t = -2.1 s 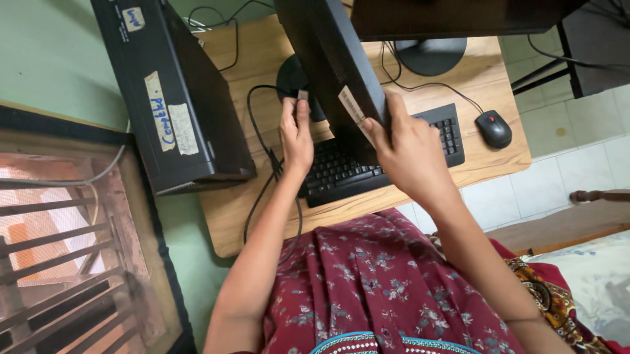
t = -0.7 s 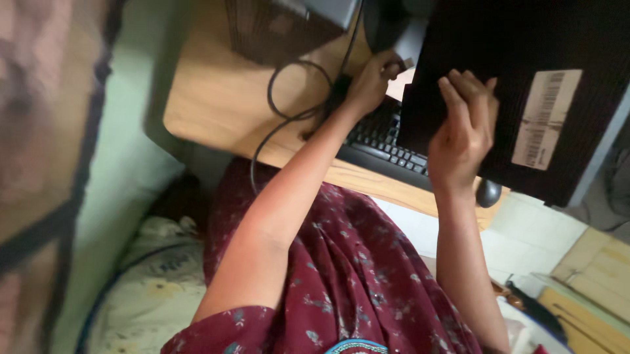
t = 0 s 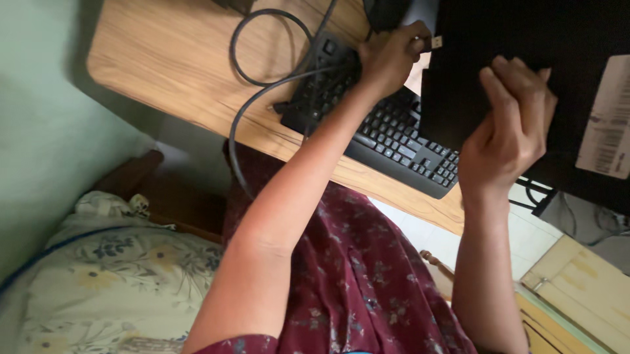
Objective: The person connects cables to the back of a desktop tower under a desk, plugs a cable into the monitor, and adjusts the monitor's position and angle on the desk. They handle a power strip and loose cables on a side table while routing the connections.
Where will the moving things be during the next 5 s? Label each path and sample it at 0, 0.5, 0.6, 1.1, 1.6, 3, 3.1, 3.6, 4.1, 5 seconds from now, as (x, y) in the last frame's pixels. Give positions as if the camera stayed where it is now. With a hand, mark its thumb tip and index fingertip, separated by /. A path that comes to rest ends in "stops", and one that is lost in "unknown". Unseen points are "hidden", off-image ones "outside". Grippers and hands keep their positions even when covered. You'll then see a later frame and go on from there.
black monitor with barcode sticker: (541, 49) (507, 41) (508, 37) outside outside outside outside outside outside outside
black display cable: (281, 82) (275, 84) (272, 84) (310, 31) (346, 31) (388, 48) (389, 49) (389, 55) outside (362, 32)
left hand: (420, 40)/(426, 38) (425, 50)/(431, 42) (423, 50)/(429, 44) (426, 37)/(441, 23) (458, 46)/(472, 37) outside outside outside outside (461, 53)/(470, 52)
right hand: (502, 95)/(484, 71) (498, 92)/(474, 74) (494, 88)/(471, 72) (501, 103)/(489, 78) (532, 134)/(543, 103) (539, 69)/(548, 41) (536, 70)/(545, 43) (526, 75)/(535, 48) (511, 83)/(513, 60) (495, 112)/(499, 91)

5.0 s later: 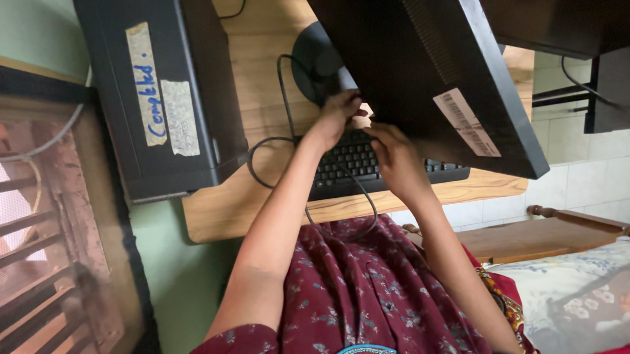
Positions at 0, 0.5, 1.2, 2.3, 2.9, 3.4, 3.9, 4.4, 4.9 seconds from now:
left hand: (359, 101)/(366, 95) (365, 109)/(370, 102) (355, 95)/(358, 79) (354, 82)/(357, 69) (352, 87)/(356, 80) (361, 80)/(359, 66) (361, 84)/(352, 65) (355, 76)/(358, 68) (359, 76)/(361, 71)
right hand: (374, 141)/(367, 128) (380, 146)/(373, 131) (386, 151)/(379, 136) (355, 135)/(358, 118) (347, 96)/(345, 92) (355, 88)/(355, 83) (357, 86)/(350, 85) (349, 86)/(349, 79) (353, 95)/(354, 87)

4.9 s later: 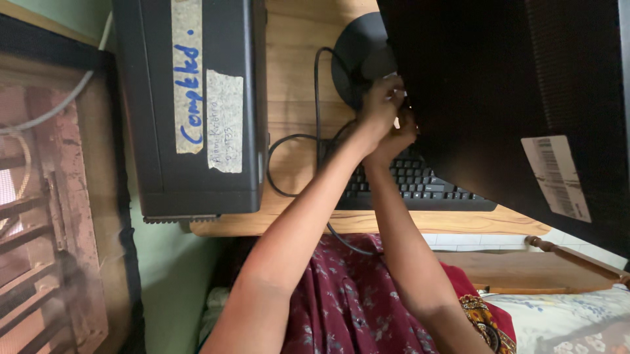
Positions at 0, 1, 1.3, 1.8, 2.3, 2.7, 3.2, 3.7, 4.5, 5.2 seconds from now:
right hand: (388, 110)/(392, 101) (390, 103)/(390, 97) (401, 101)/(391, 97) (399, 102)/(391, 96) (388, 107)/(385, 99) (388, 104)/(385, 97) (399, 107)/(391, 98) (395, 106)/(390, 101) (390, 115)/(392, 107) (476, 148)/(471, 136)

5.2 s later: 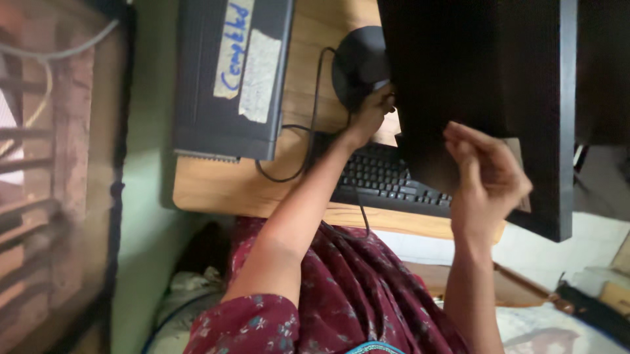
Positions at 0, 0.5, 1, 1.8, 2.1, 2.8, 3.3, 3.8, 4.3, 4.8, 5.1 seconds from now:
black monitor with barcode sticker: (482, 88) (476, 83) (492, 91) (540, 29) (543, 25) (555, 16) (561, 8) stops
black display cable: (312, 131) (315, 135) (304, 134) (315, 132) (317, 129) (322, 126) (327, 124) (324, 127) (325, 126) (326, 129) (330, 128)
left hand: (392, 99)/(401, 86) (392, 98)/(393, 87) (388, 110)/(386, 90) (391, 112)/(392, 103) (395, 111)/(398, 105) (395, 112)/(398, 104) (401, 111)/(405, 99) (404, 112)/(406, 95) (401, 110)/(404, 102) (402, 110)/(405, 102) (408, 110)/(409, 101)
right hand: (465, 138)/(461, 127) (516, 133)/(549, 88) (498, 123)/(541, 75) (553, 127)/(588, 62) (555, 127)/(590, 59) (564, 126)/(628, 58) (570, 122)/outside (569, 117)/(624, 52) (570, 121)/(626, 53) (567, 124)/(626, 54) (568, 121)/(620, 55)

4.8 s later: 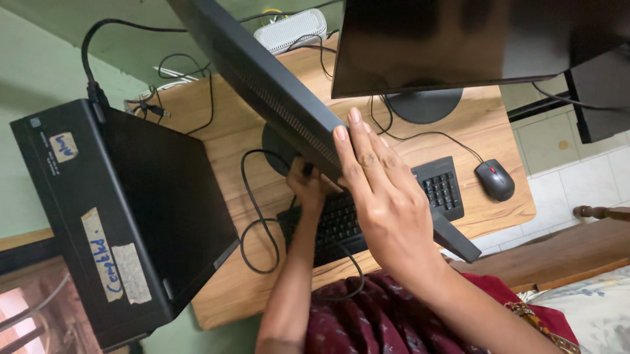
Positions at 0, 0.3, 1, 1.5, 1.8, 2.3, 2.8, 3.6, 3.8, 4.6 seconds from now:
black monitor with barcode sticker: (290, 103) (291, 103) (293, 108) (307, 128) (325, 169) (336, 185) (354, 190) (349, 152) (333, 136) (350, 137)
black display cable: (262, 219) (262, 218) (258, 219) (262, 236) (264, 252) (261, 307) (281, 290) (317, 268) (321, 256) (311, 259)
left hand: (320, 162)/(316, 156) (322, 162)/(316, 155) (316, 165)/(309, 153) (293, 165)/(293, 158) (300, 174)/(297, 163) (333, 255)/(333, 245) (360, 176)/(335, 122) (400, 190)/(356, 136) (428, 186)/(376, 139) (439, 158)/(409, 123)
right hand: (364, 179)/(346, 123) (364, 176)/(346, 124) (351, 175)/(344, 123) (349, 180)/(368, 119) (344, 233)/(345, 215) (334, 254)/(329, 238) (455, 267)/(457, 247) (462, 222)/(458, 209) (497, 226)/(485, 191) (466, 227)/(436, 219)

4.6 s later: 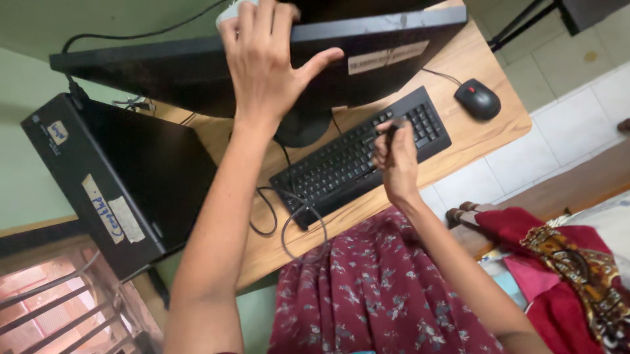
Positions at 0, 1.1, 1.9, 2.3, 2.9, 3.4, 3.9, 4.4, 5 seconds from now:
black monitor with barcode sticker: (276, 69) (308, 64) stops
black display cable: (268, 189) (257, 189) (265, 210) (268, 213) (264, 216) (268, 213) (266, 202) (265, 195) (263, 195)
left hand: (336, 52)/(288, 21) (335, 198)/(333, 200) (323, 152)/(304, 140) (314, 118)/(303, 107) (319, 98)/(316, 95) (319, 96)/(313, 92) (322, 97)/(317, 91) (321, 95)/(316, 95) (320, 100)/(317, 99)
right hand: (406, 128)/(382, 131) (348, 133)/(347, 126) (321, 117)/(320, 106) (321, 112)/(318, 107) (314, 114)/(310, 103) (317, 111)/(316, 99) (327, 104)/(325, 95) (330, 101)/(326, 96) (328, 104)/(329, 111)

